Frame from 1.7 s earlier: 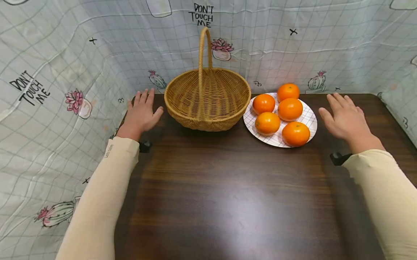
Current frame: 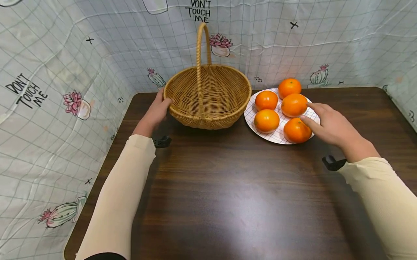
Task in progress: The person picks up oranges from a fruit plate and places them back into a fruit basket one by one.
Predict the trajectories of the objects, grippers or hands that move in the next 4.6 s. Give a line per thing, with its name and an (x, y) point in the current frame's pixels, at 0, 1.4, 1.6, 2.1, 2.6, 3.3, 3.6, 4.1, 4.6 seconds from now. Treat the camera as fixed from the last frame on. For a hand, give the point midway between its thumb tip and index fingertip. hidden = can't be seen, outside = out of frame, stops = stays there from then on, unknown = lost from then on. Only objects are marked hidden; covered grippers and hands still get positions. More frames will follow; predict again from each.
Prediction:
orange: (297, 130) (296, 129) (298, 128) (299, 122) (296, 113) (285, 101) (277, 98) (267, 93) (256, 90)
right hand: (304, 109) (291, 127) (292, 127) (295, 121) (292, 111) (281, 100) (274, 96) (264, 92) (254, 88)

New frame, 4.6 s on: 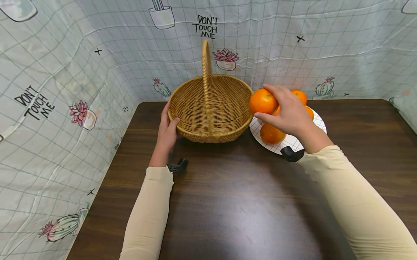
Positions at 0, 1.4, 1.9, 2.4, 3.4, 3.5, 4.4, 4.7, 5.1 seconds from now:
orange: (263, 103) (208, 119) stops
right hand: (260, 100) (244, 102) (250, 103) (258, 114) (264, 129) stops

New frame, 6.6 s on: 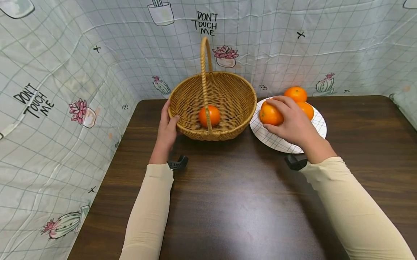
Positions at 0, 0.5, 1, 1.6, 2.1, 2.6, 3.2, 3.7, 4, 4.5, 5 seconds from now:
orange: (272, 114) (270, 111) (267, 107) (260, 104) (255, 102) (249, 103) (245, 103) (220, 119) stops
right hand: (267, 115) (265, 111) (262, 107) (256, 105) (252, 104) (246, 104) (243, 104) (243, 105) (245, 106) (254, 107) (262, 107)

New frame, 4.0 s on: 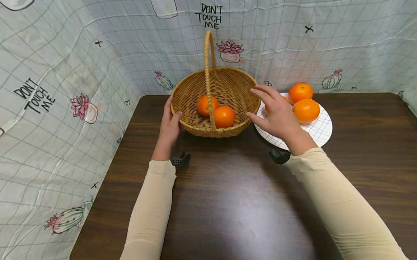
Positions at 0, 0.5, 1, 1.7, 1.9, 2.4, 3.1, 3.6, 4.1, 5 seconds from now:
right hand: (250, 103) (258, 103) (267, 104) (278, 104) (280, 105) (285, 107) (292, 109) (293, 110) (296, 110) (297, 106)

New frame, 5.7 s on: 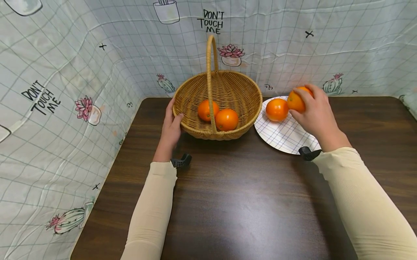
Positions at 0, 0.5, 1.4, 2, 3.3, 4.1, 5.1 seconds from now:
orange: (299, 101) (292, 95) (281, 89) (272, 88) (256, 93) (214, 105) (214, 105)
right hand: (293, 101) (286, 95) (275, 91) (265, 90) (250, 94) (253, 96) (270, 100)

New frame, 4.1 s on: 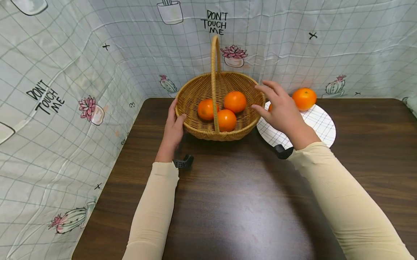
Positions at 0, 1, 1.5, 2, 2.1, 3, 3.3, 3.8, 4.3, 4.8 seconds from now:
orange: (279, 111) (279, 111) (279, 111) (278, 111) (279, 111) (278, 111) (278, 110) (278, 111) (278, 109) (278, 102)
right hand: (255, 97) (273, 101) (274, 104) (273, 106) (273, 107) (273, 110) (273, 111) (273, 112) (274, 109) (274, 104)

